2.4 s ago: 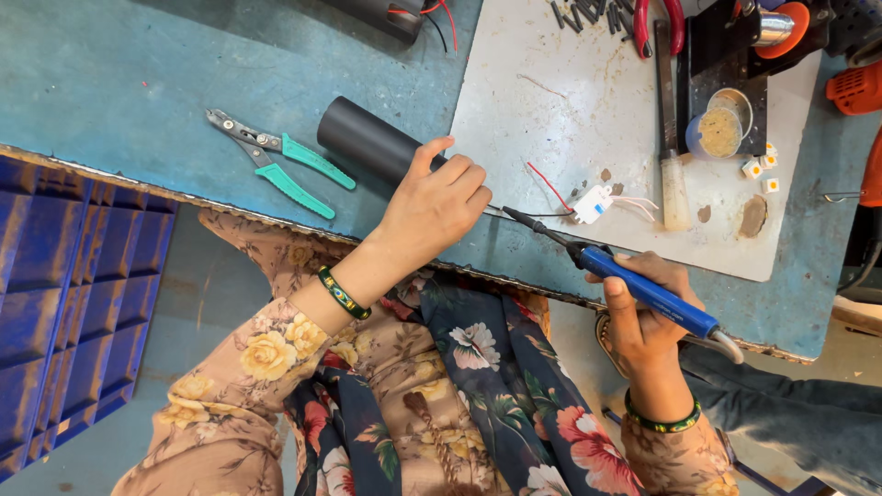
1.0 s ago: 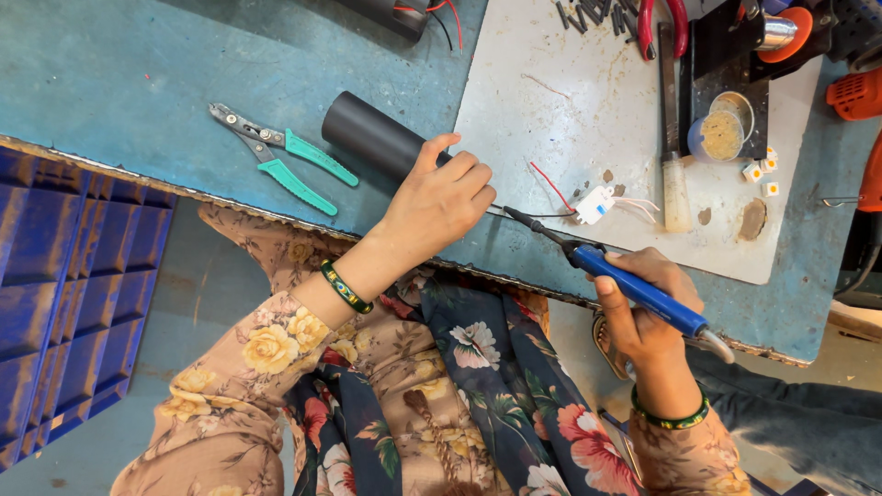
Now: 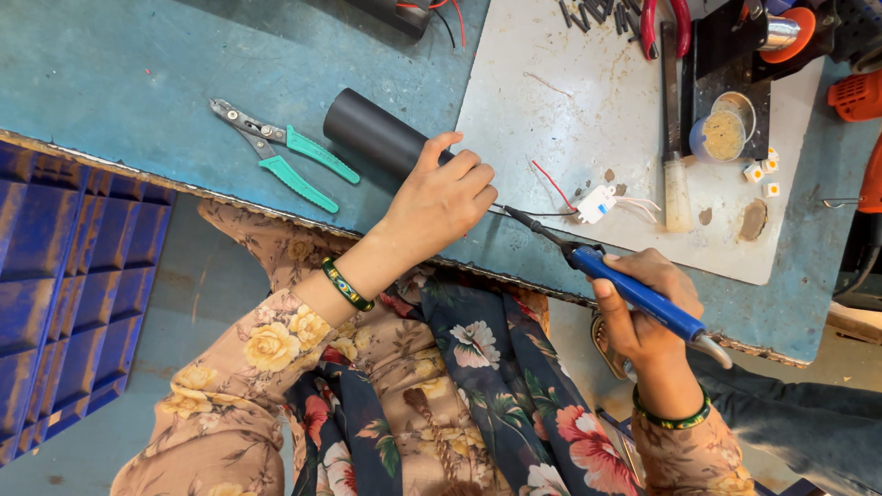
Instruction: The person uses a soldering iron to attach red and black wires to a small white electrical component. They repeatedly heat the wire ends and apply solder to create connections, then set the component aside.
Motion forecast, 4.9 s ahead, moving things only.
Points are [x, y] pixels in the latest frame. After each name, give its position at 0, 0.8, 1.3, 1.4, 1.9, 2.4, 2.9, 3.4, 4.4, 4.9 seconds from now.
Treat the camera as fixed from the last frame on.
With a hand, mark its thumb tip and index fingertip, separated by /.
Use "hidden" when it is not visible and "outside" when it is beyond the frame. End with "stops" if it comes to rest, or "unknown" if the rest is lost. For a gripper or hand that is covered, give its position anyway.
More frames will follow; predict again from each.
blue soldering iron: [606, 274] [608, 273] [604, 274] [606, 272] [607, 272] [609, 271] [626, 267] [646, 268] [683, 267] [676, 243]
black cylindrical tube with wires: [394, 145] [394, 144] [394, 144] [394, 144] [394, 143] [394, 142] [394, 141] [395, 142] [414, 121] [410, 112]
left hand: [477, 198]/[472, 203] [473, 200]/[472, 202] [473, 200]/[473, 202] [473, 201]/[474, 201] [473, 200]/[474, 202] [475, 197]/[472, 201] [474, 198]/[473, 200] [480, 222]/[500, 201] [513, 157]/[513, 149] [504, 156]/[510, 154]
right hand: [597, 274]/[621, 262] [601, 274]/[624, 262] [597, 273]/[619, 261] [599, 276]/[622, 260] [603, 275]/[623, 261] [604, 274]/[623, 258] [624, 273]/[646, 259] [648, 280]/[670, 263] [690, 280]/[704, 268] [687, 254]/[700, 241]

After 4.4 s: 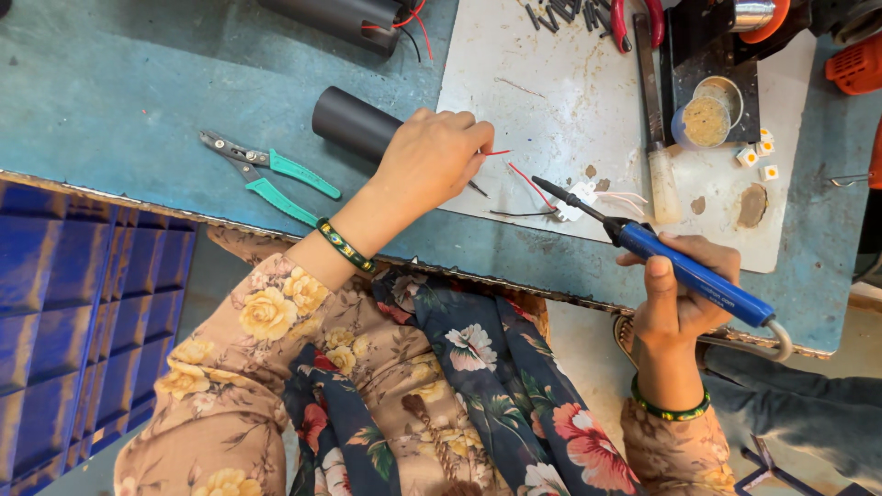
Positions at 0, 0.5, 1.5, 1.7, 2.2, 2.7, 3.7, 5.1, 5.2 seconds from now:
blue soldering iron: [652, 248] [642, 224] [625, 219] [617, 219] [616, 218] [610, 216] [600, 213] [603, 205] [603, 205]
left hand: [481, 159]/[478, 151] [474, 159]/[480, 157] [482, 148]/[493, 151] [483, 150]/[493, 151] [486, 149]/[492, 154] stops
right hand: [658, 260]/[675, 247] [651, 233]/[666, 220] [631, 227]/[647, 216] [622, 226]/[639, 216] [619, 222]/[635, 213] [611, 221]/[628, 209] [598, 217]/[615, 206] [601, 207]/[621, 202] [602, 206]/[622, 196]

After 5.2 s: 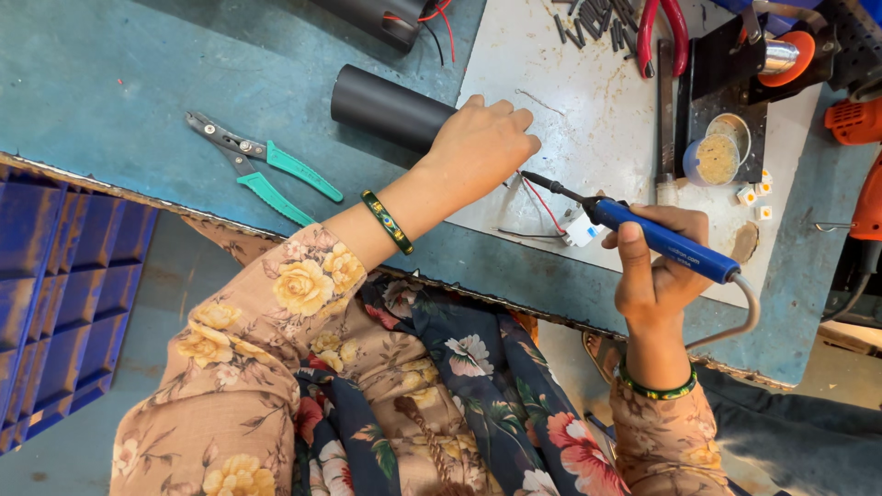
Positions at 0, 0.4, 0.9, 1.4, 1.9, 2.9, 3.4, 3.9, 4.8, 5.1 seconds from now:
blue soldering iron: [627, 222] [627, 220] [617, 218] [636, 219] [623, 218] [673, 163] [669, 158] [662, 215] [631, 213] [634, 211]
right hand: [627, 223]/[645, 215] [628, 222]/[643, 219] [609, 217]/[627, 207] [634, 217]/[649, 216] [618, 214]/[634, 205] [695, 163]/[699, 160] [689, 160]/[693, 155] [680, 216]/[683, 212] [633, 212]/[647, 202] [637, 210]/[651, 203]

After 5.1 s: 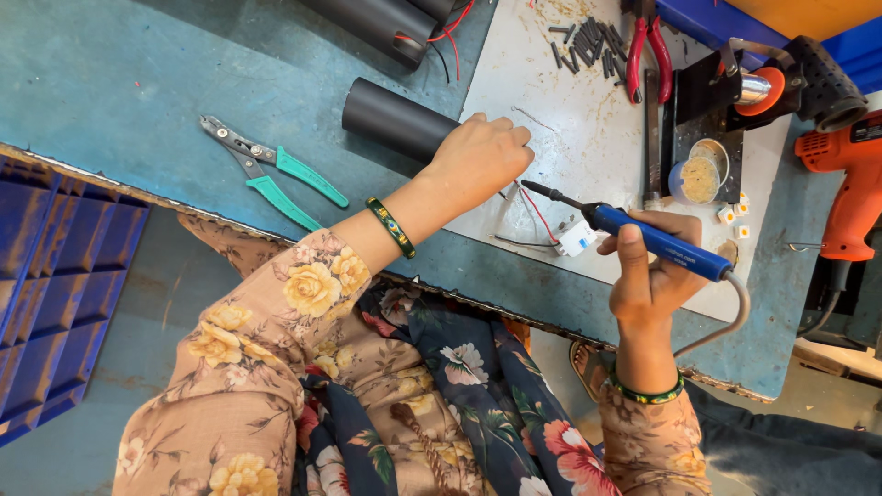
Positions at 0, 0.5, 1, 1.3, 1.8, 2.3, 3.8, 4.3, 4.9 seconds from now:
blue soldering iron: [624, 226] [615, 228] [619, 224] [621, 225] [625, 221] [628, 218] [642, 225] [683, 245] [684, 250]
right hand: [627, 225]/[639, 219] [616, 228]/[630, 221] [625, 223]/[637, 217] [622, 223]/[636, 217] [631, 220]/[640, 217] [636, 215]/[644, 216] [651, 222]/[656, 222] [702, 248]/[702, 245] [710, 258]/[706, 251]

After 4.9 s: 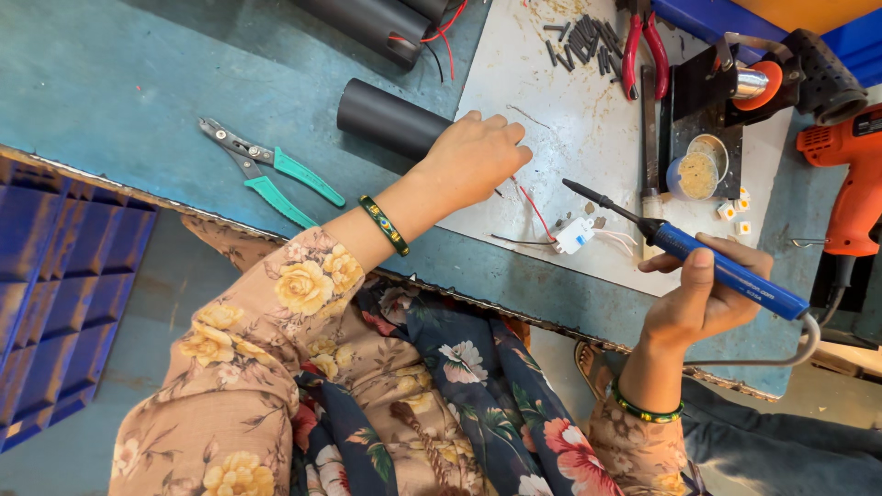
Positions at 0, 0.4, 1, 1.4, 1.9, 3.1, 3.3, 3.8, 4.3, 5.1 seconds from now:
blue soldering iron: [682, 245] [692, 250] [621, 231] [590, 235] [586, 222] [589, 223] [604, 228] [635, 279] [600, 275] [589, 272]
small white component with wires: [573, 236] [573, 236] [585, 229] [595, 223] [593, 221] [572, 235] [577, 228] stops
left hand: [494, 167]/[508, 165] [493, 187]/[501, 177] [483, 204]/[481, 200] [486, 213]/[480, 206] [484, 211]/[482, 213] [478, 206]/[477, 209] [479, 207]/[478, 211] [478, 211]/[476, 213] [475, 212]/[471, 214] [473, 213]/[469, 217]
right hand: [707, 253]/[704, 246] [719, 262]/[715, 250] [648, 262]/[651, 240] [627, 271]/[619, 244] [623, 255]/[612, 229] [630, 251]/[610, 225] [648, 259]/[629, 234] [661, 301]/[663, 276] [604, 284]/[613, 266] [592, 279]/[601, 261]

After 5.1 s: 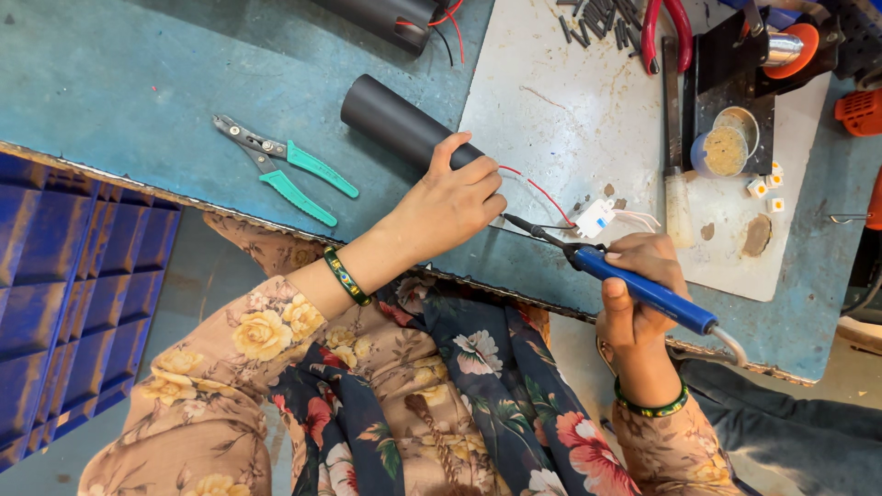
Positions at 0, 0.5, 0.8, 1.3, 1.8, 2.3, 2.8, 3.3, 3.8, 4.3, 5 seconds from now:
blue soldering iron: [606, 270] [596, 269] [611, 267] [600, 270] [605, 272] [596, 273] [595, 273] [598, 272] [645, 226] [588, 211] [584, 209]
right hand: [609, 279]/[621, 258] [593, 277]/[609, 255] [611, 275]/[624, 255] [601, 277]/[613, 257] [609, 283]/[620, 262] [598, 281]/[612, 261] [598, 282]/[610, 261] [601, 283]/[615, 263] [628, 279]/[659, 247] [583, 253]/[600, 227] [588, 250]/[600, 224]

